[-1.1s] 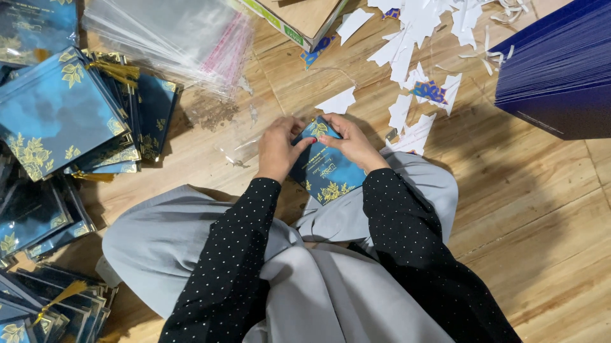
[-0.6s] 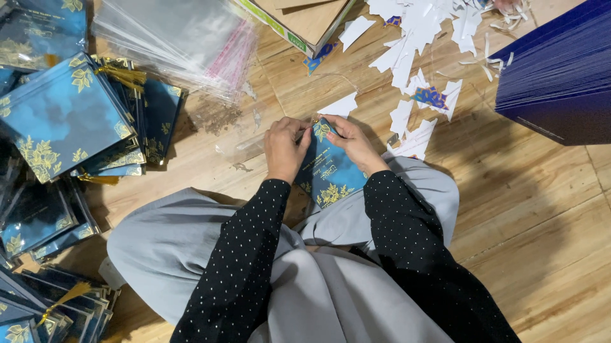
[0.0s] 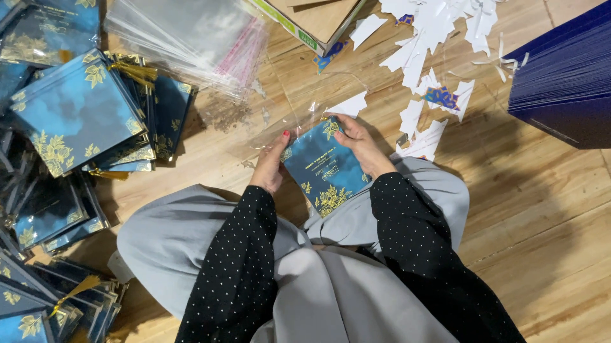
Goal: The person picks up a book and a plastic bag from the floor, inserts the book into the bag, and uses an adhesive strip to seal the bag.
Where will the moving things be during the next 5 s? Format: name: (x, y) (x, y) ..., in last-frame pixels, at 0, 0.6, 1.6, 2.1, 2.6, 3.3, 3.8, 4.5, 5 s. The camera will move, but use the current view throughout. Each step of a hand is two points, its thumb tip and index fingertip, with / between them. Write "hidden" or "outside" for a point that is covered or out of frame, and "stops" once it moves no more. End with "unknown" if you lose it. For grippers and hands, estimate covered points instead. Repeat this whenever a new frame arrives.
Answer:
small blue book with gold floral cover: (327, 166) (325, 166) (321, 166) (320, 166) (322, 165) (319, 133) (317, 135) (318, 141) (319, 141)
clear plastic bag: (298, 119) (294, 120) (295, 125) (295, 129) (299, 136) (316, 120) (317, 127) stops
left hand: (288, 131)/(293, 129) (291, 132)/(293, 118) (298, 142)/(291, 131) (295, 144)/(289, 134) (284, 141)/(286, 137) (288, 135)/(287, 124) (297, 146)/(286, 117) (303, 145)/(301, 103) (295, 151)/(294, 135)
right hand: (334, 133)/(333, 113) (333, 134)/(331, 121) (347, 122)/(345, 123) (346, 130)/(346, 131) (341, 152)/(346, 150) (337, 142)/(339, 134) (342, 137)/(350, 117) (346, 139)/(351, 122) (345, 142)/(351, 140)

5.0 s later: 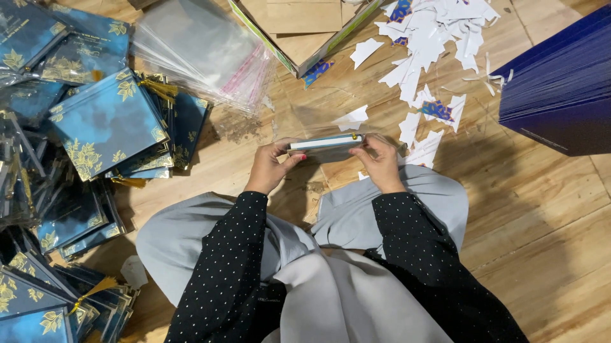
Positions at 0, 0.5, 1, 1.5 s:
left hand: (303, 157)/(303, 143) (311, 156)/(299, 112) (314, 151)/(310, 117) (309, 157)/(306, 137)
right hand: (349, 149)/(356, 147) (356, 150)/(361, 138) (362, 146)/(365, 143) (351, 153)/(359, 141)

